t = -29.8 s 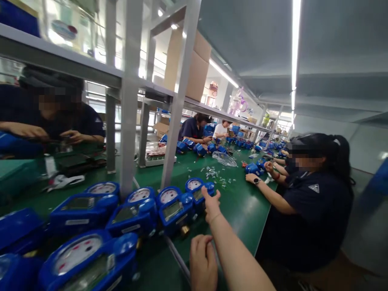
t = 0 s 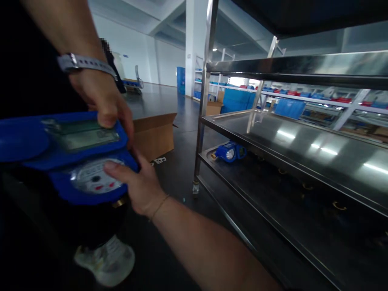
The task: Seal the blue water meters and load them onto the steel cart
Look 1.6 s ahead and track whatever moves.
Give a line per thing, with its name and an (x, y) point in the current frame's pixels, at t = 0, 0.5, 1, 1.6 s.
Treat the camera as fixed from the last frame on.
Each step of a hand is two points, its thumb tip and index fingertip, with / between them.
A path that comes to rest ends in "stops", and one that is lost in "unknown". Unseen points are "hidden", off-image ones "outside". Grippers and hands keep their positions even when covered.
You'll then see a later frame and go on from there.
blue water meter: (82, 158) (199, 212) (276, 191) (265, 177)
right hand: (104, 165)/(116, 146) (233, 221)/(216, 214) (294, 189)/(280, 186) (274, 175)/(272, 175)

